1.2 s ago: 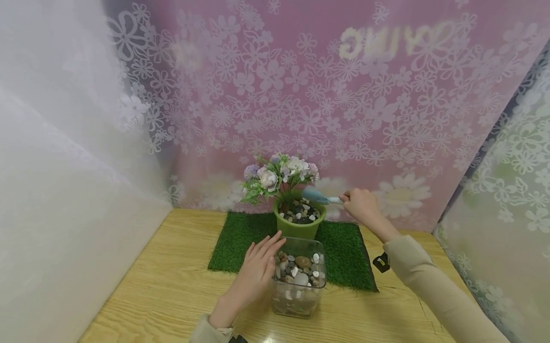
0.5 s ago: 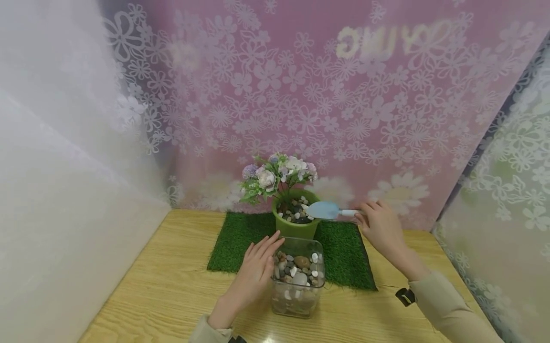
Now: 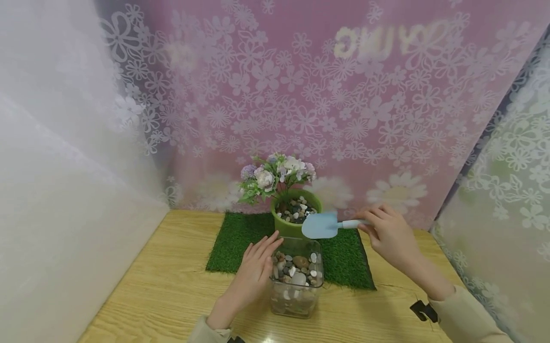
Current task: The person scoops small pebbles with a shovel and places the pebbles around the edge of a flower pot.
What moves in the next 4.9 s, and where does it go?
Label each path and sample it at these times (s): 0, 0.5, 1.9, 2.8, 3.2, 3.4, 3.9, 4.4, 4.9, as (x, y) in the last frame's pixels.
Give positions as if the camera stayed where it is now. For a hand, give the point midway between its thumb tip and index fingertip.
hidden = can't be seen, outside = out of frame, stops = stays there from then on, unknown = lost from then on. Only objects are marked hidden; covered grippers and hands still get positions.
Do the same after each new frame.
light blue shovel: (327, 225) (312, 246) (296, 269) (307, 261) (308, 261) (299, 267) (297, 269) (298, 266) (307, 260)
scoop of small pebbles: hidden hidden hidden hidden hidden hidden hidden (277, 266) (283, 256)
right hand: (361, 222) (340, 233) (321, 256) (340, 252) (332, 248) (321, 249) (321, 256) (327, 255) (339, 253)

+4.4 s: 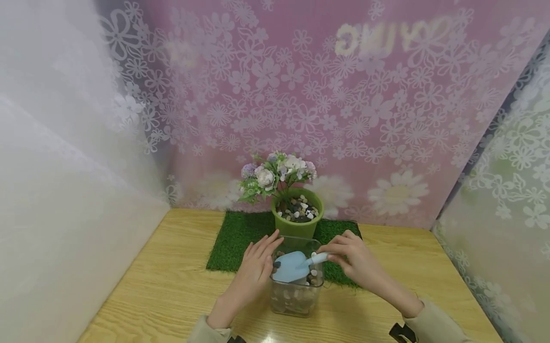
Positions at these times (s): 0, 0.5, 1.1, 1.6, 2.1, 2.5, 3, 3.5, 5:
light blue shovel: (298, 265) (307, 259) (324, 225) (314, 210) (321, 198) (331, 199) (338, 212) (353, 250) (358, 275)
scoop of small pebbles: (277, 265) (284, 255) (302, 219) (296, 207) hidden hidden hidden hidden hidden
right hand: (327, 254) (339, 252) (358, 223) (339, 204) (350, 199) (359, 205) (368, 220) (381, 258) (362, 292)

